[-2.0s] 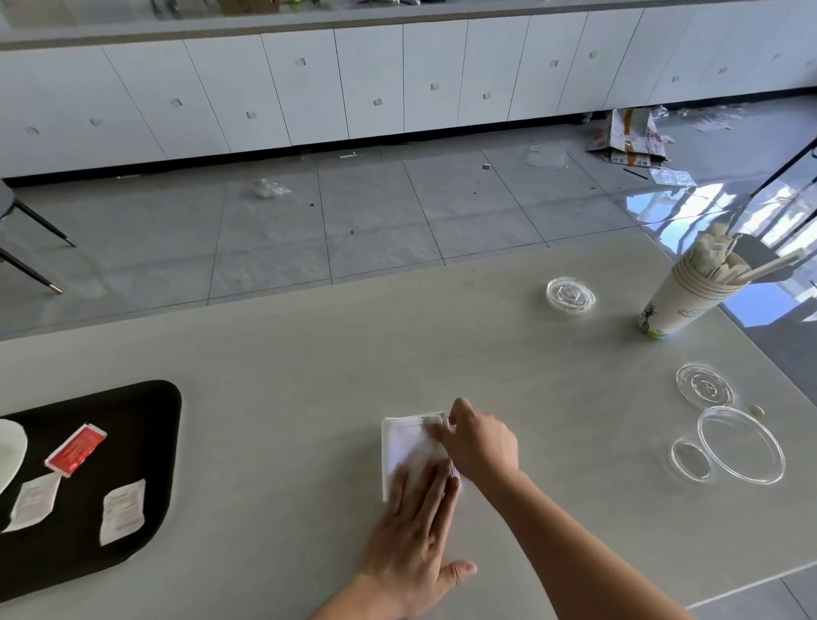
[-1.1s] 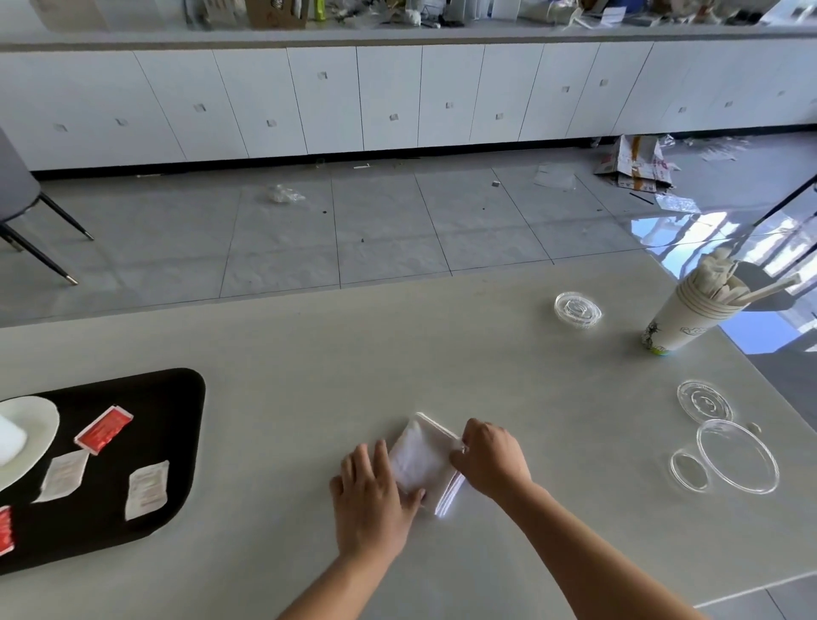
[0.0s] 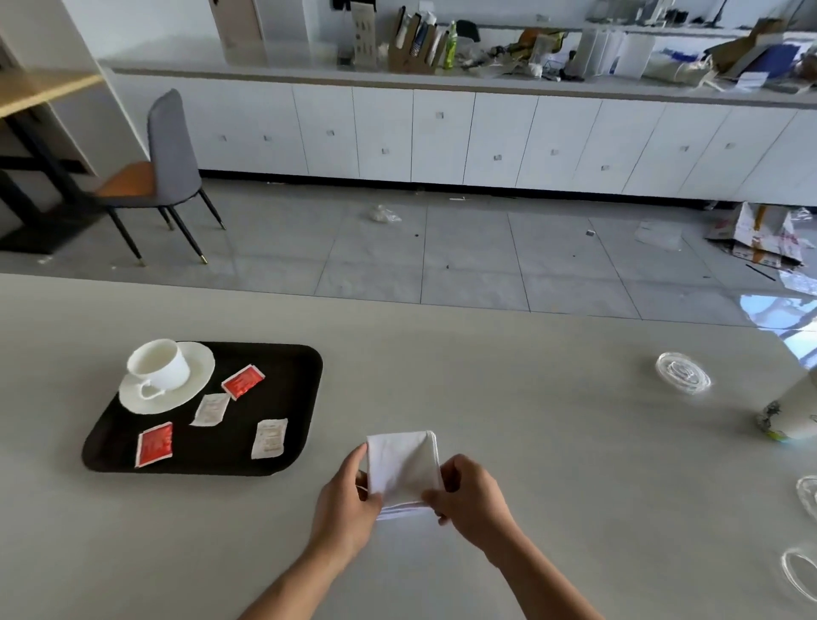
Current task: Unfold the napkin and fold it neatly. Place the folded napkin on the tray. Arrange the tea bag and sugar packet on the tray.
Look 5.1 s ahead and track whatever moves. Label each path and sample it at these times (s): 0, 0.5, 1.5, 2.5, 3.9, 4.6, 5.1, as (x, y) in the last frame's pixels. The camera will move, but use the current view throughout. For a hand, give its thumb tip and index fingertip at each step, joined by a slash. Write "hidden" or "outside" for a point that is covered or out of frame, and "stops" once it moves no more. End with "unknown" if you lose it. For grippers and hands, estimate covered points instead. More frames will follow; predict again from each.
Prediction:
white folded napkin: (403, 472) (299, 435) (292, 377) stops
red tea bag packet: (154, 445) (154, 445) (154, 445) (154, 445) (169, 440) (159, 448) (172, 442)
red tea bag packet: (243, 381) (243, 381) (243, 381) (243, 381) (222, 372) (198, 412) (157, 421)
left hand: (373, 497)/(366, 445) (259, 463)/(265, 406) (253, 389)/(265, 360) (254, 404)/(264, 382) (158, 468)/(169, 440) (145, 471)/(155, 445) (147, 464)/(168, 437)
right hand: (427, 499)/(439, 489) (315, 460)/(329, 449) (306, 393)/(311, 386) (285, 394)/(300, 378) (213, 401)/(215, 377) (216, 445)/(207, 435) (197, 449)/(182, 435)

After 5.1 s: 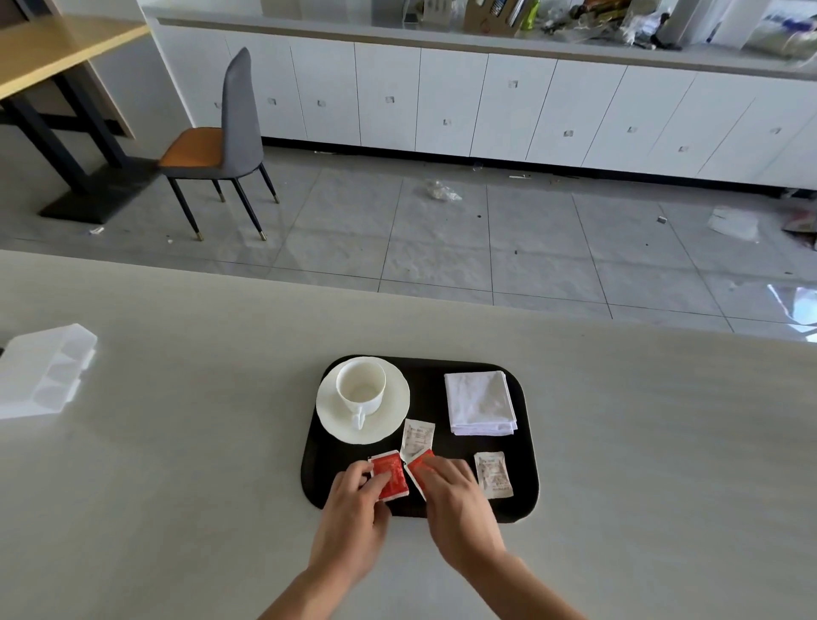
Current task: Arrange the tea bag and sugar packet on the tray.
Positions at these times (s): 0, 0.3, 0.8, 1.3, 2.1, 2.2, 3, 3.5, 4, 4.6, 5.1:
red tea bag packet: (388, 476) (386, 475) (379, 472) (384, 471) (388, 471) (388, 467) (404, 480) (409, 479) (426, 475) (445, 480) (448, 478)
red tea bag packet: (420, 469) (419, 479) (421, 480) (421, 480) (429, 482) (429, 481) (422, 477) (425, 476) (431, 475) (447, 483) (448, 482)
white and brown sugar packet: (416, 438) (416, 438) (418, 438) (470, 460) (491, 458) stops
left hand: (378, 504)/(391, 473) (386, 507)/(401, 488) (401, 517)/(405, 490) (411, 519)/(412, 484) (399, 482)/(384, 471) (395, 479)/(391, 465) (390, 476)/(391, 457) (394, 472)/(395, 452) (419, 468)/(410, 448) (431, 475)/(425, 456) (428, 473)/(422, 450)
right hand: (436, 491)/(412, 473) (434, 503)/(412, 476) (435, 457)/(427, 442) (491, 484)/(470, 475) (432, 484)/(442, 463) (437, 481)/(442, 464) (430, 473)/(438, 458) (421, 481)/(434, 465) (431, 475)/(439, 469) (451, 467)/(448, 458) (495, 469)/(489, 453)

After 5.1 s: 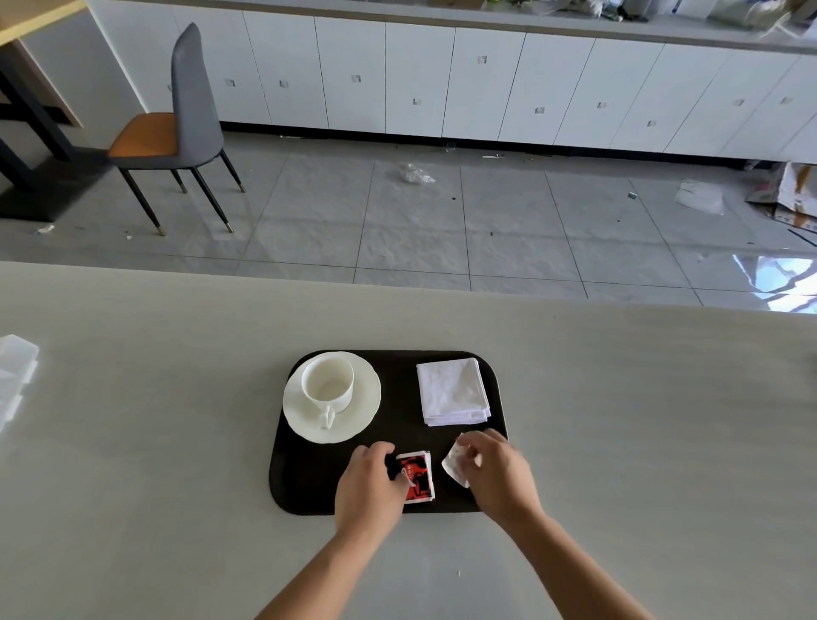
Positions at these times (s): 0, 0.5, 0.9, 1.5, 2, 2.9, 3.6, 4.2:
white and brown sugar packet: (454, 464) (469, 454) (482, 454) (477, 451) (471, 456) (456, 457) (455, 470) (451, 475)
white and brown sugar packet: (484, 465) (484, 465) (499, 449) (499, 465) (506, 467) (461, 452) (461, 468) (455, 474)
left hand: (401, 468)/(395, 444) (454, 508)/(461, 487) (450, 490)/(454, 487) (453, 478)/(458, 481) (459, 432)/(467, 419) (381, 475)/(395, 458) (397, 471)/(397, 444) (386, 479)/(390, 451)
right hand: (469, 458)/(463, 442) (485, 481)/(490, 463) (506, 446)/(506, 456) (513, 468)/(507, 470) (520, 454)/(515, 457) (475, 441)/(476, 437) (471, 449)/(467, 449) (467, 460)/(470, 443)

